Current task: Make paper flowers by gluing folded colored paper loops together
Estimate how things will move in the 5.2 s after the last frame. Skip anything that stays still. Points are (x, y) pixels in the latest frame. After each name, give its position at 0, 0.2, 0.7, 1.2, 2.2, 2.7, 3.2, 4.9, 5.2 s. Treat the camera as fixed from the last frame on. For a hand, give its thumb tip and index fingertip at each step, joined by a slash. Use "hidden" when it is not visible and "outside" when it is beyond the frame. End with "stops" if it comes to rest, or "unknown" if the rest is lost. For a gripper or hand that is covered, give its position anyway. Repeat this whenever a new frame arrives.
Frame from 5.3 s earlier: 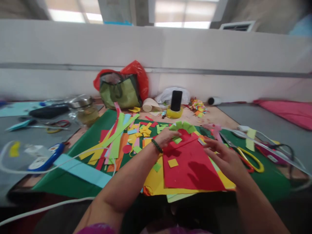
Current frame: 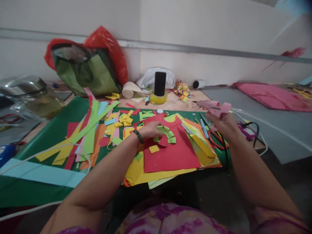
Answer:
green paper flower with red center: (165, 136) (165, 136) (165, 137) (164, 137) (164, 137) (164, 137) (159, 125) (165, 140) (164, 138)
pink hot glue gun: (215, 108) (205, 123) (187, 138) (185, 137) (185, 138) (202, 118) (197, 111) (195, 114) (195, 114)
left hand: (162, 137)/(163, 131) (163, 137)/(164, 131) (162, 137)/(163, 126) (163, 138)/(164, 124) (163, 137)/(163, 124) (163, 137)/(164, 125) (161, 129)/(160, 121) (162, 141)/(162, 138) (164, 140)/(166, 137)
right hand: (205, 113)/(203, 111) (196, 129)/(189, 123) (182, 144)/(178, 145) (181, 143)/(184, 147) (182, 145)/(178, 144) (192, 123)/(190, 126) (191, 112)/(195, 123) (137, 113)/(133, 110) (169, 127)/(168, 125)

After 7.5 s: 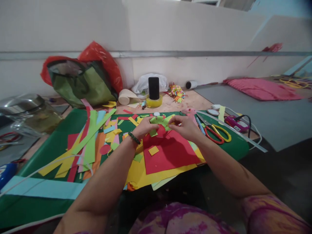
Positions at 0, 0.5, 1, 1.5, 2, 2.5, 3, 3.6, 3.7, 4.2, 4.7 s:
left hand: (159, 127)/(160, 124) (161, 128)/(161, 126) (160, 128)/(161, 126) (161, 127)/(162, 124) (162, 128)/(163, 124) (162, 126)/(164, 120) (162, 127)/(165, 121) (164, 127)/(165, 122) (165, 128)/(165, 123) (165, 129)/(165, 123) (164, 128)/(164, 115)
right hand: (170, 125)/(169, 126) (168, 128)/(168, 123) (167, 126)/(168, 121) (171, 127)/(170, 123) (169, 127)/(169, 123) (173, 124)/(177, 122) (173, 124)/(174, 120) (168, 127)/(170, 114) stops

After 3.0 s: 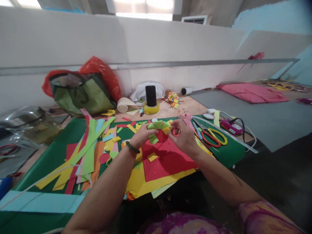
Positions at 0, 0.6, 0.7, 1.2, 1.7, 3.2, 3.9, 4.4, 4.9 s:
green paper flower with red center: (158, 130) (160, 130) (160, 130) (161, 131) (162, 131) (163, 146) stops
pink hot glue gun: (186, 119) (186, 119) (186, 119) (186, 119) (186, 119) (186, 119) (187, 119) (203, 108) (194, 119)
folded yellow paper loop: (166, 131) (168, 130) (168, 130) (169, 131) (171, 126) (166, 150) stops
left hand: (160, 133)/(163, 127) (162, 133)/(162, 128) (163, 134)/(162, 129) (163, 135)/(162, 129) (162, 134)/(162, 121) (160, 148)/(161, 129) (155, 158)/(158, 162) (155, 156)/(157, 161) (156, 155)/(157, 159)
right hand: (170, 130)/(171, 126) (166, 133)/(167, 120) (166, 132)/(166, 121) (166, 131)/(167, 122) (166, 131)/(166, 122) (197, 135)/(202, 135) (186, 129)/(190, 130) (200, 119)/(201, 114) unknown

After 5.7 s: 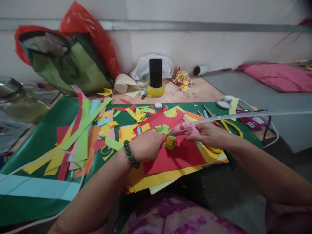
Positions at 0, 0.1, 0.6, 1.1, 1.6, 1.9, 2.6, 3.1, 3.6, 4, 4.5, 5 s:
pink hot glue gun: (185, 129) (186, 131) (184, 127) (186, 130) (188, 124) (185, 126) (203, 111) (210, 97) (199, 106) stops
folded yellow paper loop: hidden hidden hidden hidden hidden hidden hidden hidden hidden hidden (132, 118) (168, 123)
right hand: (183, 138)/(186, 140) (183, 139)/(189, 142) (183, 138)/(188, 140) (184, 139)/(192, 142) (185, 133)/(199, 138) (182, 135)/(197, 138) (196, 117)/(193, 125) (200, 102)/(204, 113) (198, 117)/(208, 125) (151, 121)/(150, 125) (134, 119)/(133, 116) (168, 122)/(167, 121)

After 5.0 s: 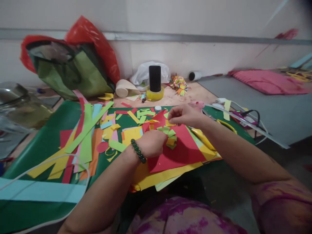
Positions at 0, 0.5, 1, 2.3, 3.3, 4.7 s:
folded yellow paper loop: (170, 123) (176, 132) (188, 121) (170, 132) stops
left hand: (159, 145)/(161, 147) (158, 140)/(166, 128) (159, 140)/(168, 131) (152, 142)/(162, 147) (157, 142)/(162, 144) (157, 141)/(161, 144)
right hand: (170, 123)/(168, 121) (177, 131)/(175, 128) (185, 116)/(183, 114) (169, 130)/(169, 131) (169, 132)/(166, 133) (171, 130)/(172, 127)

